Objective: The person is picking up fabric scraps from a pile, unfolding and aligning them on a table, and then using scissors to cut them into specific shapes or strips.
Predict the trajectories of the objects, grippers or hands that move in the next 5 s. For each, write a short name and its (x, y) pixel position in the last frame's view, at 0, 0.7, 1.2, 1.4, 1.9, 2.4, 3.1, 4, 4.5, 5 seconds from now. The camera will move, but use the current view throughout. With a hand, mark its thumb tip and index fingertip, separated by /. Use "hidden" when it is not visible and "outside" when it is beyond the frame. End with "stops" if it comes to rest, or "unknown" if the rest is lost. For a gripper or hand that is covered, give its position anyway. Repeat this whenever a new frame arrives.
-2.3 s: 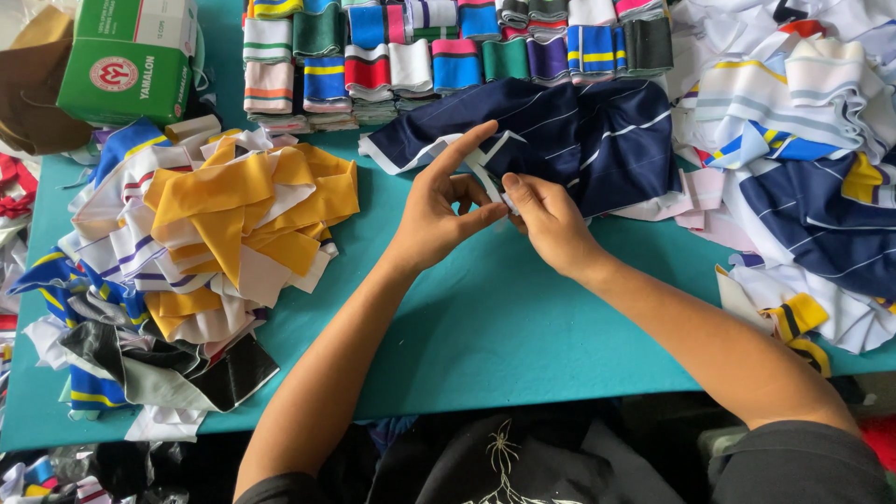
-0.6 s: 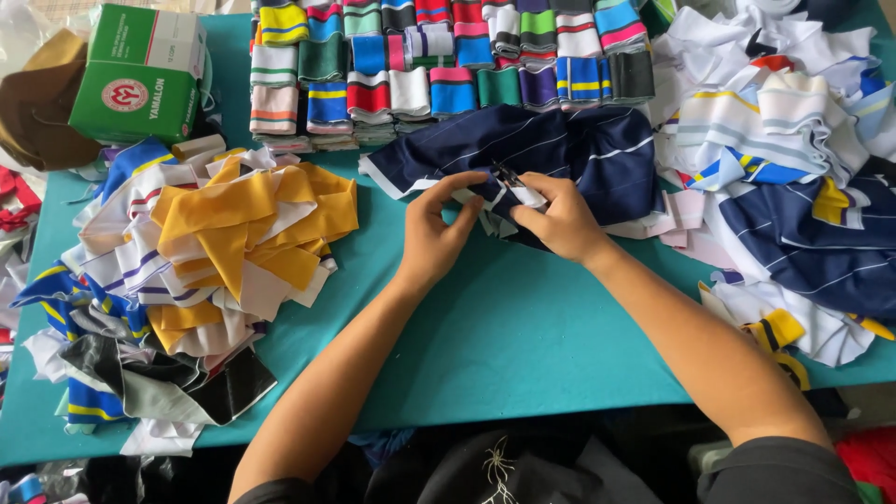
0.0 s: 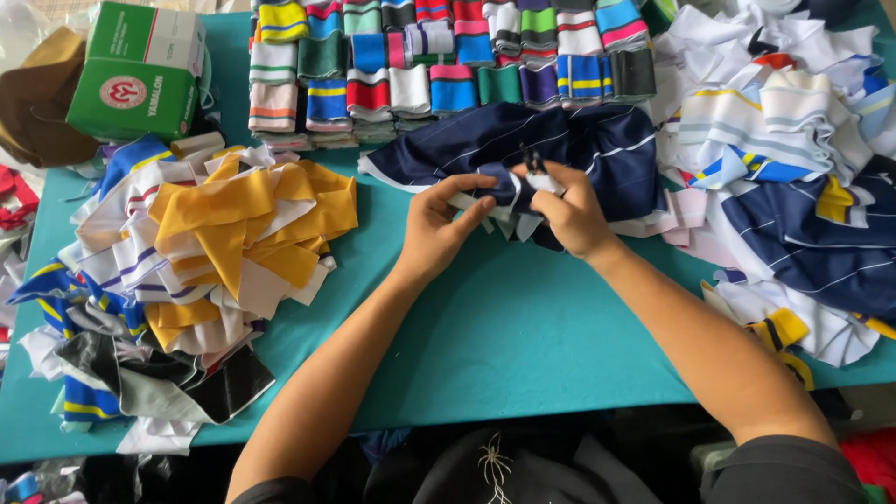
white-handled thread snips: (538, 175) (548, 183) (545, 181) (520, 210) (519, 208) (513, 199) (536, 195) (541, 179) (550, 180) (543, 180)
left hand: (494, 200)/(494, 177) (479, 194)/(473, 166) (480, 197)/(467, 172) (477, 193)/(467, 169) (485, 200)/(484, 170) (486, 193)/(484, 182) (474, 185)/(465, 162) (486, 197)/(484, 177) (488, 191)/(485, 179) (492, 191)/(484, 172)
right hand: (530, 202)/(514, 187) (535, 175)/(520, 171) (528, 171)/(517, 167) (489, 219)/(499, 192) (506, 208)/(509, 144) (482, 220)/(479, 189) (527, 188)/(515, 167) (508, 181)/(508, 191) (505, 193)/(520, 187) (508, 181)/(513, 177)

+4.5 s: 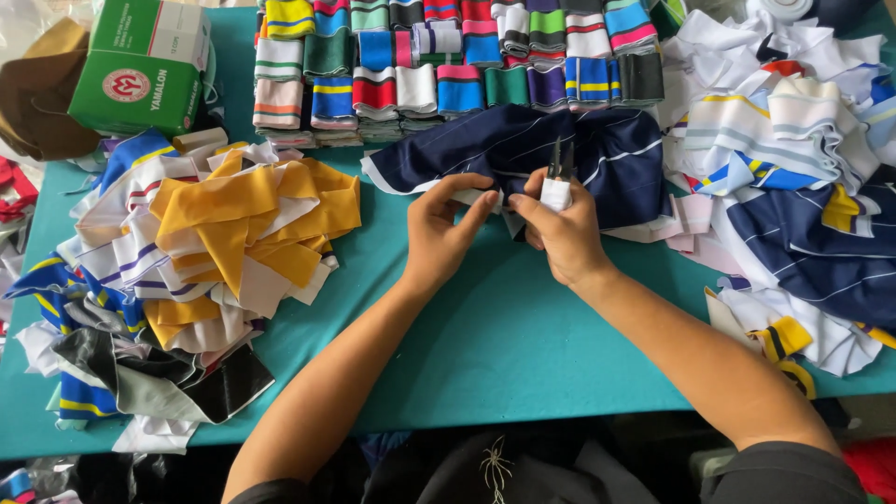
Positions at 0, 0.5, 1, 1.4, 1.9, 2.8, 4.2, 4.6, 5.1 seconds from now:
white-handled thread snips: (556, 183) (548, 183) (505, 222) (500, 223) (496, 221) (506, 221) (520, 230) stops
left hand: (493, 193)/(491, 181) (497, 193)/(489, 174) (472, 182)/(460, 160) (472, 185)/(463, 163) (481, 192)/(468, 167) (496, 205)/(480, 178) (498, 226)/(497, 179) stops
right hand: (509, 196)/(525, 190) (513, 183)/(518, 180) (517, 204)/(493, 228) (511, 213)/(494, 239) (510, 215)/(488, 238) (516, 209)/(495, 237) (513, 200)/(512, 251) (518, 211)/(511, 250) (516, 212)/(513, 249)

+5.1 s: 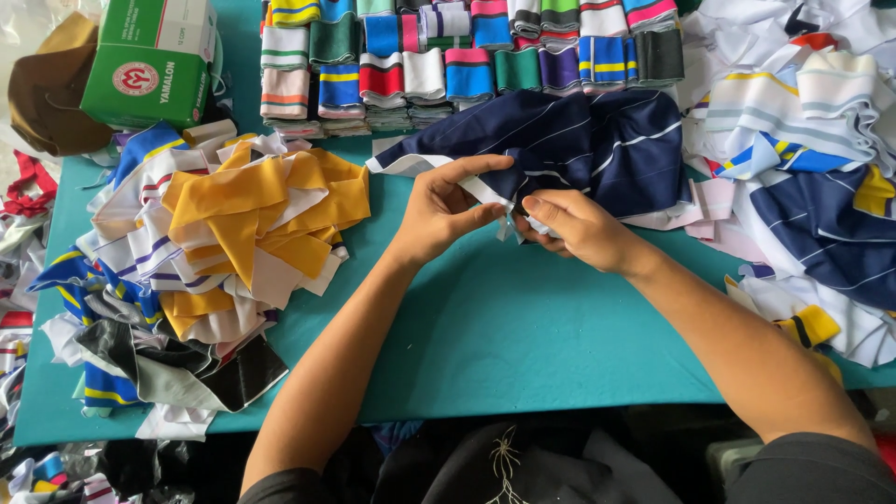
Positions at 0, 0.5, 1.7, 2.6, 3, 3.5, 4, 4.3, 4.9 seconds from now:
left hand: (502, 209)/(505, 162) (501, 209)/(504, 159) (504, 209)/(504, 155) (509, 214)/(509, 155) (511, 215)/(508, 150) (511, 216)/(508, 145) (516, 220)/(512, 146) (511, 219)/(510, 144) (519, 228)/(518, 146)

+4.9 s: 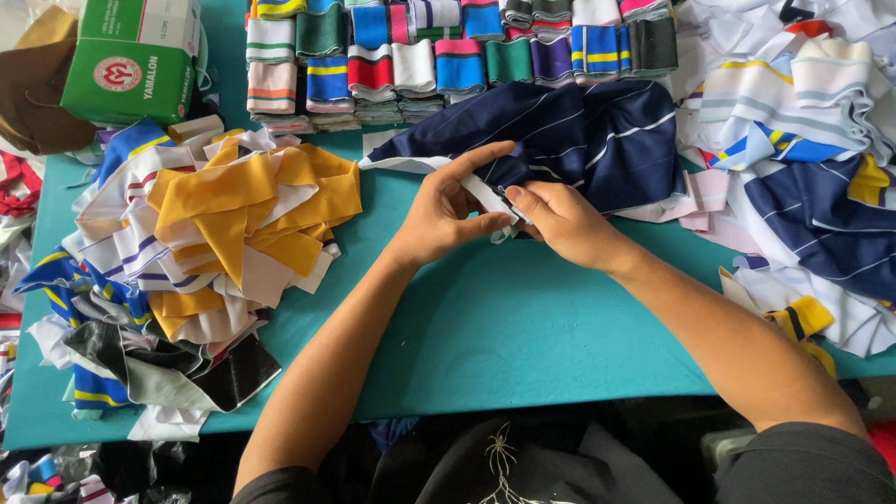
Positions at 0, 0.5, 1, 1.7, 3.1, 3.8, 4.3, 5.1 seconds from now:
navy fabric with white pinstripes: (552, 140) (552, 140) (553, 141) (531, 143) (574, 136) (591, 139) stops
white-handled thread snips: (515, 207) (514, 208) (514, 208) (582, 164) (541, 167) (557, 160) (538, 192) (521, 211)
left hand: (512, 221)/(510, 138) (511, 229)/(511, 143) (517, 234)/(519, 143) (443, 147)/(464, 134) (474, 164)/(473, 132) (496, 175)/(497, 137) (490, 173)/(477, 114) (503, 193)/(502, 122)
right hand: (508, 183)/(525, 226) (509, 186)/(526, 232) (511, 182)/(523, 227) (574, 178)/(572, 165) (525, 171)/(521, 160) (540, 155)/(533, 145) (542, 153)/(514, 178) (522, 163)/(507, 228)

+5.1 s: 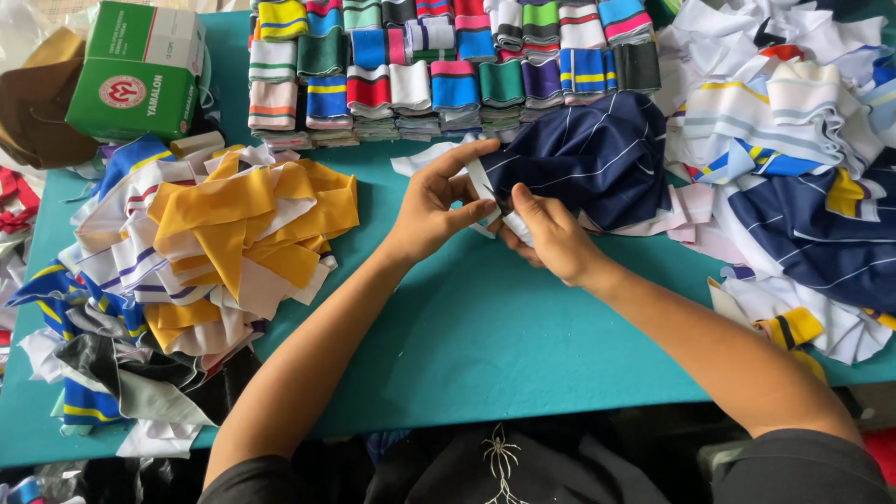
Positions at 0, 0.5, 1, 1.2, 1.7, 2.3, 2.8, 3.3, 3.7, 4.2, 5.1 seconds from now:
left hand: (496, 205)/(494, 137) (488, 192)/(476, 129) (497, 190)/(486, 129) (496, 195)/(484, 130) (490, 186)/(471, 121) (487, 186)/(467, 115) (489, 190)/(468, 109) (491, 200)/(476, 109) (495, 200)/(479, 117) (495, 200)/(477, 112) (500, 207)/(485, 117)
right hand: (513, 177)/(500, 239) (516, 185)/(496, 221) (516, 185)/(495, 224) (512, 184)/(494, 230) (516, 185)/(496, 224) (510, 187)/(497, 220) (512, 183)/(500, 221) (516, 182)/(504, 222) (515, 182)/(503, 222) (518, 181)/(506, 219) (521, 180)/(509, 218)

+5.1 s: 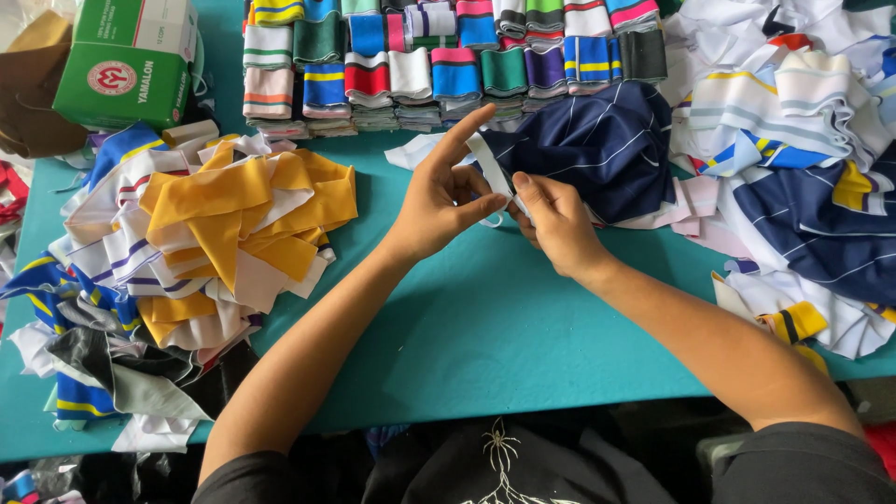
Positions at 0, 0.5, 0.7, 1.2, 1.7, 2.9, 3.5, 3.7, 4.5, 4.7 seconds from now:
navy fabric with white pinstripes: (584, 147) (584, 147) (583, 147) (572, 147) (560, 152) (576, 158) (529, 203) (540, 183) (567, 206) (563, 210)
white-handled thread snips: (518, 200) (521, 200) (520, 200) (567, 180) (610, 149) (711, 89) (653, 172) (762, 106) (569, 172) (541, 165)
left hand: (502, 202)/(488, 109) (507, 208)/(494, 109) (507, 210)/(494, 111) (481, 182)/(469, 105) (441, 145)/(449, 116) (455, 127)/(433, 155) (404, 188)/(422, 199) (368, 160)/(381, 174) (453, 180)/(448, 188) (444, 168)/(432, 190)
right hand: (523, 173)/(511, 212) (523, 168)/(518, 216) (520, 167)/(521, 216) (527, 196)/(546, 179) (602, 155)/(594, 147) (678, 106)/(657, 88) (634, 179)/(640, 183) (723, 118)/(735, 124) (553, 190)/(552, 175) (516, 174)/(516, 176)

